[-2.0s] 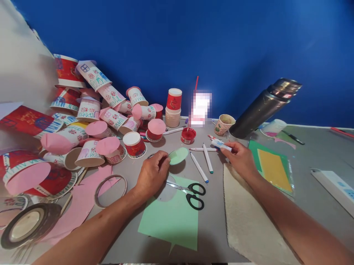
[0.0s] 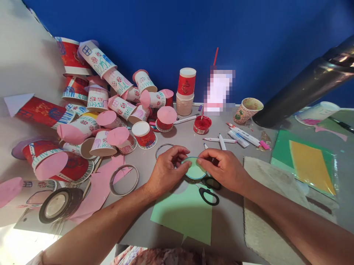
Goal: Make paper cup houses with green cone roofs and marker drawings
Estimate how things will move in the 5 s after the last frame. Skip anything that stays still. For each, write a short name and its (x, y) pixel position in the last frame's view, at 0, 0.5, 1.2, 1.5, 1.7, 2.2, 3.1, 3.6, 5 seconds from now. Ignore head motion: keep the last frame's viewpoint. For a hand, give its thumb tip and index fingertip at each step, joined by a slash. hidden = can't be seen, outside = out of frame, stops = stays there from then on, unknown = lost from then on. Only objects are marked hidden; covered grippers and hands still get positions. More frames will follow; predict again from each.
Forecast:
left hand: (190, 163)/(189, 156) (188, 162)/(187, 161) (189, 163)/(189, 160) (190, 164)/(191, 163) (190, 165)/(191, 163) (190, 165)/(191, 164) (192, 164)/(189, 172) (190, 166)/(189, 171) (181, 167)/(190, 154)
right hand: (198, 160)/(200, 165) (202, 154)/(207, 167) (197, 162)/(201, 168) (197, 162)/(202, 171) (198, 163)/(201, 171) (198, 163)/(201, 171) (199, 167)/(203, 175) (200, 166)/(203, 173) (208, 165)/(203, 171)

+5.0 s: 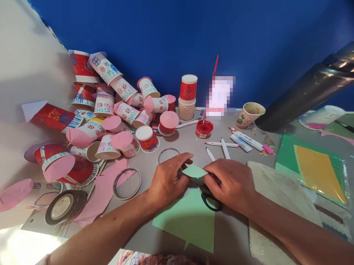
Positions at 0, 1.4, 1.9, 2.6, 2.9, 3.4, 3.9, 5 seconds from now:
green paper circle: (195, 172) (195, 175) (197, 177) (197, 175) (193, 177) (193, 179) (193, 180) (194, 183)
left hand: (184, 171)/(193, 157) (185, 171)/(193, 171) (192, 173)/(200, 169) (195, 173)/(200, 172) (194, 169)/(193, 179) (194, 170)/(193, 181) (195, 171)/(193, 182) (197, 173)/(195, 182)
right hand: (210, 169)/(206, 175) (206, 171)/(203, 179) (205, 174)/(207, 182) (205, 176)/(213, 188) (201, 176)/(215, 187) stops

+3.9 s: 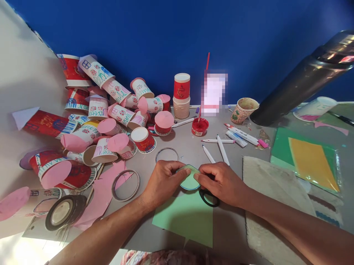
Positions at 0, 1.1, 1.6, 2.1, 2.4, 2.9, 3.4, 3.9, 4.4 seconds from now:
green paper circle: (190, 178) (191, 182) (191, 180) (194, 182) (193, 178) (192, 174) (191, 173) (188, 163) (182, 168)
left hand: (191, 169)/(190, 180) (193, 171)/(192, 181) (191, 173)/(187, 180) (192, 171)/(187, 183) (193, 171)/(191, 175) (186, 169)/(191, 168) (189, 161)/(199, 163) (177, 150)/(190, 159) (182, 159)/(189, 159)
right hand: (197, 175)/(211, 186) (197, 174)/(210, 184) (199, 173)/(210, 183) (197, 171)/(200, 179) (199, 168)/(201, 176) (194, 176)/(199, 174) (198, 168)/(206, 178) (218, 142)/(215, 149) (221, 136)/(231, 150)

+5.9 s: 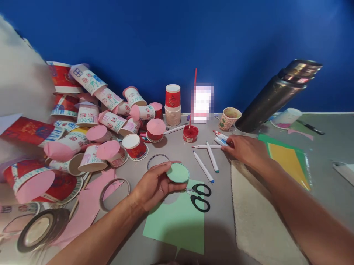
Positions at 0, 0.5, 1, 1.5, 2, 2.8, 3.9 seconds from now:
white glue stick: (222, 143) (192, 166) (177, 177) (180, 178) (183, 174) (182, 176) (187, 176)
left hand: (173, 165)/(181, 164) (173, 165)/(178, 163) (173, 164)/(177, 162) (181, 174)/(187, 165) (181, 171)/(184, 163) (177, 168)/(179, 165) (175, 168)/(179, 172)
right hand: (222, 147)/(228, 148) (202, 164)/(202, 166) (192, 176)/(188, 172) (190, 176)/(191, 177) (192, 173)/(192, 175) (191, 175)/(191, 174) (193, 174)/(195, 174)

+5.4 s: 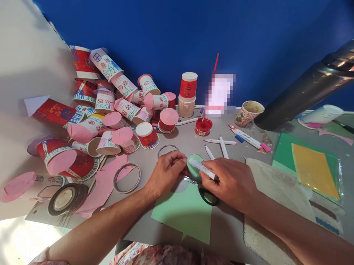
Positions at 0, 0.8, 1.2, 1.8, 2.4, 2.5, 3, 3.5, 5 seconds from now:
white glue stick: (202, 169) (203, 169) (202, 170) (203, 168) (202, 170) (203, 170) (199, 173) (199, 172) (212, 146)
left hand: (189, 161)/(188, 166) (186, 166)/(188, 175) (190, 161)/(190, 161) (187, 164)/(190, 154) (187, 162)/(185, 155) (187, 162)/(185, 155) (188, 162)/(189, 165) (190, 169)/(193, 166) (186, 165)/(190, 162)
right hand: (205, 168)/(204, 169) (204, 168)/(206, 169) (203, 170)/(203, 171) (205, 168)/(206, 170) (204, 170)/(202, 168) (205, 169)/(203, 167) (199, 172)/(199, 170) (201, 170)/(200, 169) (215, 143)/(211, 149)

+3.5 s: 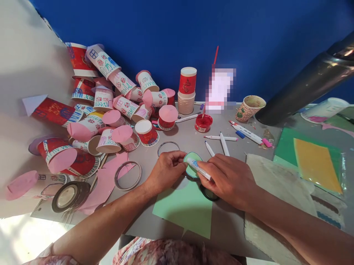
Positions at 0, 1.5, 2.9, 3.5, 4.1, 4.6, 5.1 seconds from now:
green paper circle: (192, 166) (191, 162) (198, 158) (198, 158) (198, 158) (198, 158) hidden
white glue stick: (199, 169) (212, 142) (212, 143) (210, 148) (208, 148) (221, 145) (208, 152)
red paper cup with fence drawing: (147, 133) (147, 133) (161, 146) (190, 156) (188, 159) (179, 150) (186, 163)
left hand: (189, 165)/(193, 163) (185, 162)/(190, 159) (149, 145)/(144, 124) (183, 158)/(173, 134) (196, 161)/(184, 142) (189, 158)/(179, 143) (189, 176)/(191, 151)
right hand: (201, 167)/(199, 165) (215, 139)/(211, 146) (215, 142)/(211, 143) (217, 147)/(210, 157) (216, 150)/(208, 154) (221, 142)/(216, 142) (203, 152)/(201, 151)

